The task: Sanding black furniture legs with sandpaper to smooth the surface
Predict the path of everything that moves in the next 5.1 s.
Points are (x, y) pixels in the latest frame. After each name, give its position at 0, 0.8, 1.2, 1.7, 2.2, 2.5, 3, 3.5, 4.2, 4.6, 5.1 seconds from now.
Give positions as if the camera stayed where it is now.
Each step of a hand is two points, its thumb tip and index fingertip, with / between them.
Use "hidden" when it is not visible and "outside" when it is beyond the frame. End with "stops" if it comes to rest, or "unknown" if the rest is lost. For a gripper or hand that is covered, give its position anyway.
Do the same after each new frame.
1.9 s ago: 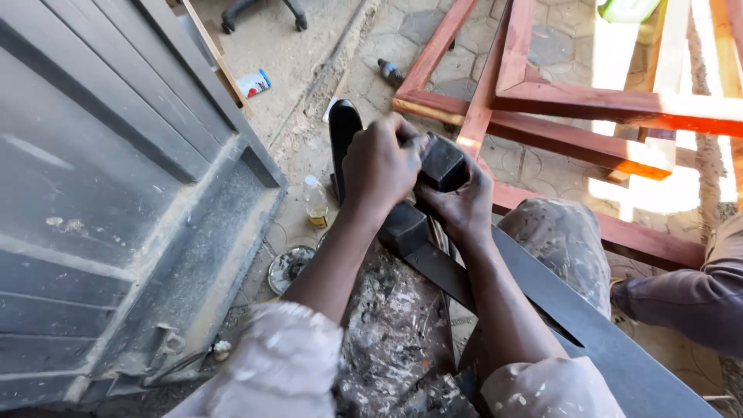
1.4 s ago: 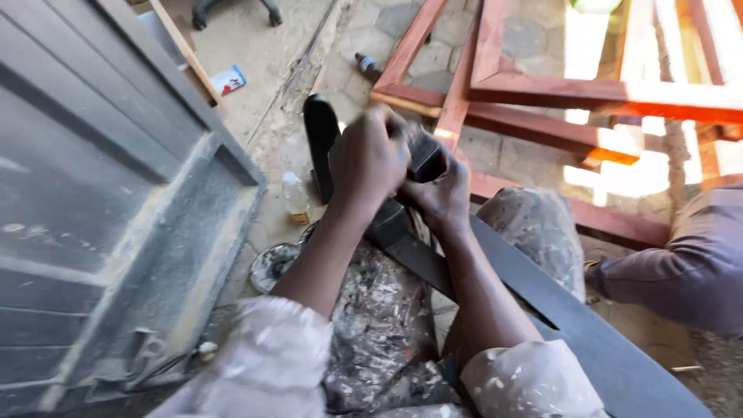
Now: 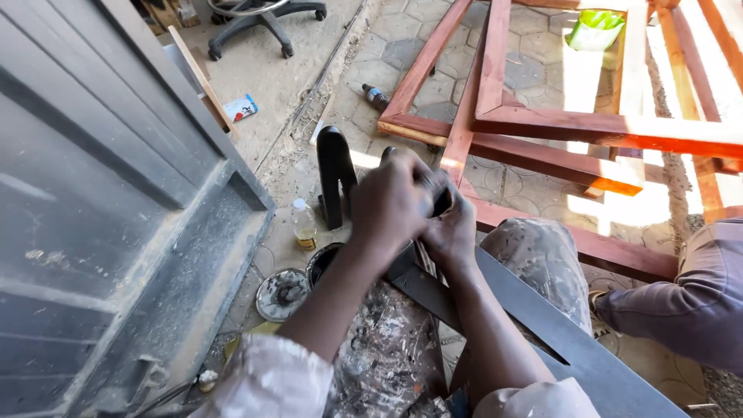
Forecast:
black forked furniture leg: (525, 325) (533, 336) (533, 335) (526, 330) (476, 286) (487, 279) (475, 270) (492, 301) (483, 289) (459, 275) (459, 273)
grey and purple sandpaper: hidden (358, 205) (436, 314) (437, 293) (563, 363) (445, 261) (444, 238) (466, 294) (462, 272) (412, 236) (413, 250)
left hand: (434, 173)/(423, 182) (368, 174)/(360, 177) (442, 302)/(441, 297) (435, 303)/(436, 275) (569, 405)/(581, 341) (459, 289)/(470, 242) (456, 257)/(446, 223) (480, 316)/(461, 260) (498, 294)/(473, 239) (454, 268)/(432, 214) (455, 280)/(439, 232)
right hand: (399, 207)/(417, 196) (462, 289)/(480, 264) (532, 390)/(570, 322) (649, 403)/(661, 409) (601, 333)/(593, 338) (683, 319)/(625, 323) (642, 312)/(617, 293) (562, 327)/(573, 308) (575, 319)/(585, 300) (571, 320)/(588, 295) outside/(635, 282)

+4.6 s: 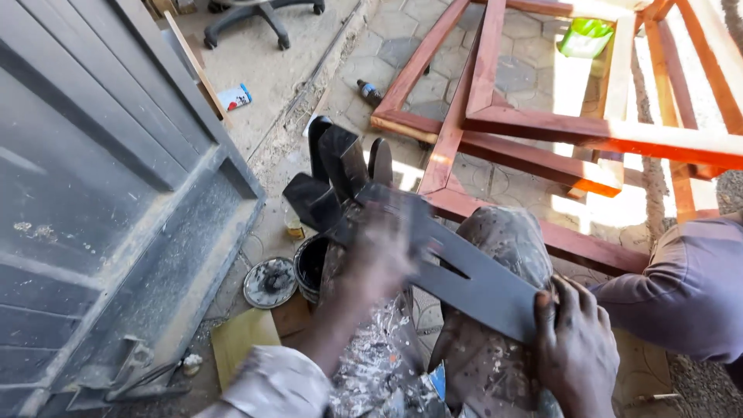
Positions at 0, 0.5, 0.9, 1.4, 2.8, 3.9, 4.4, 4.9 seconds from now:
black forked furniture leg: (441, 262) (440, 258) (416, 265) (399, 248) (414, 251) (428, 246) (471, 276) (447, 242)
grey and purple sandpaper: (397, 223) (398, 237) (539, 364) (415, 273) (441, 309) (430, 273) (423, 238) (473, 260)
left hand: (436, 254)/(418, 203) (436, 266)/(423, 220) (539, 415)/(568, 366) (421, 291)/(409, 239) (430, 331)/(437, 281) (487, 340)/(481, 272) (466, 260)/(457, 219) (505, 324)/(523, 284)
right hand: (543, 306)/(561, 284) (694, 352)/(602, 270) (619, 300)/(586, 263) (449, 353)/(484, 281) (464, 345)/(489, 270) (499, 300)/(507, 285) (607, 320)/(591, 300) (725, 358)/(621, 288)

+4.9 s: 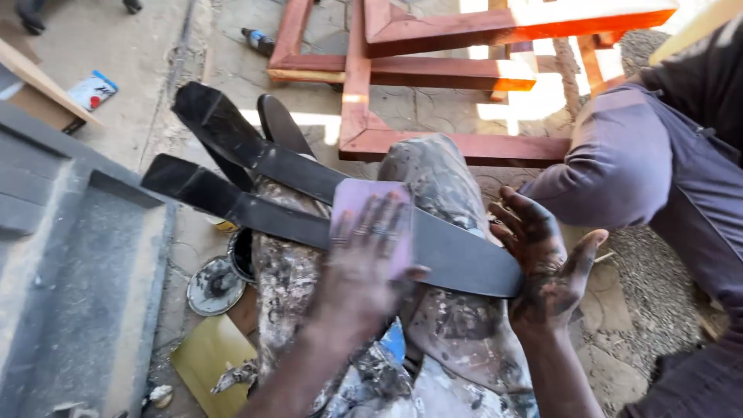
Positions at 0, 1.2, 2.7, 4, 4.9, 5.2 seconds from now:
black forked furniture leg: (337, 215) (378, 235) (351, 226) (343, 231) (351, 235) (352, 237)
grey and purple sandpaper: (371, 223) (328, 220) (279, 200) (255, 187) (300, 205) (287, 203)
left hand: (422, 276)/(427, 229) (361, 255)/(352, 214) (311, 220)/(297, 184) (310, 186)/(276, 159) (336, 219)/(325, 180) (333, 213)/(324, 177)
right hand: (614, 241)/(517, 198) (475, 246)/(477, 222) (456, 242)/(494, 208) (373, 267)/(401, 200) (376, 268)/(403, 201) (382, 267)/(408, 200)

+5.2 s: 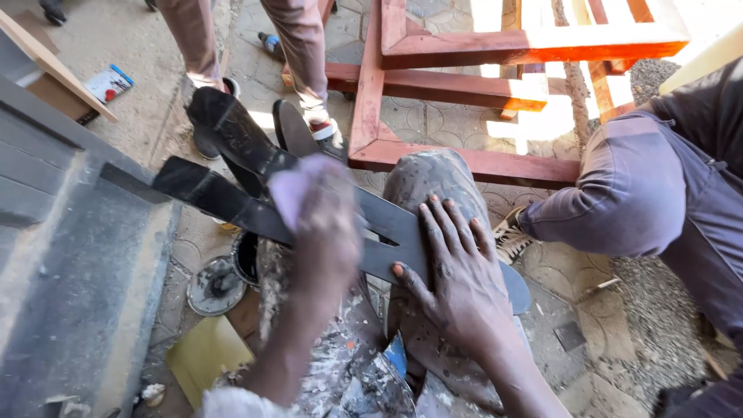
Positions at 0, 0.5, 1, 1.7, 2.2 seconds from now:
black forked furniture leg: (369, 236) (359, 234) (360, 241) (362, 228) (341, 239)
grey and purple sandpaper: (304, 195) (268, 230) (478, 320) (338, 241) (208, 303)
left hand: (349, 209)/(344, 173) (295, 264)/(299, 221) (490, 368)/(513, 327) (354, 277)/(366, 243) (188, 302)/(209, 321)
right hand: (397, 268)/(429, 203) (434, 272)/(455, 214) (529, 272)/(508, 254) (467, 293)/(498, 240) (290, 255)/(273, 210)

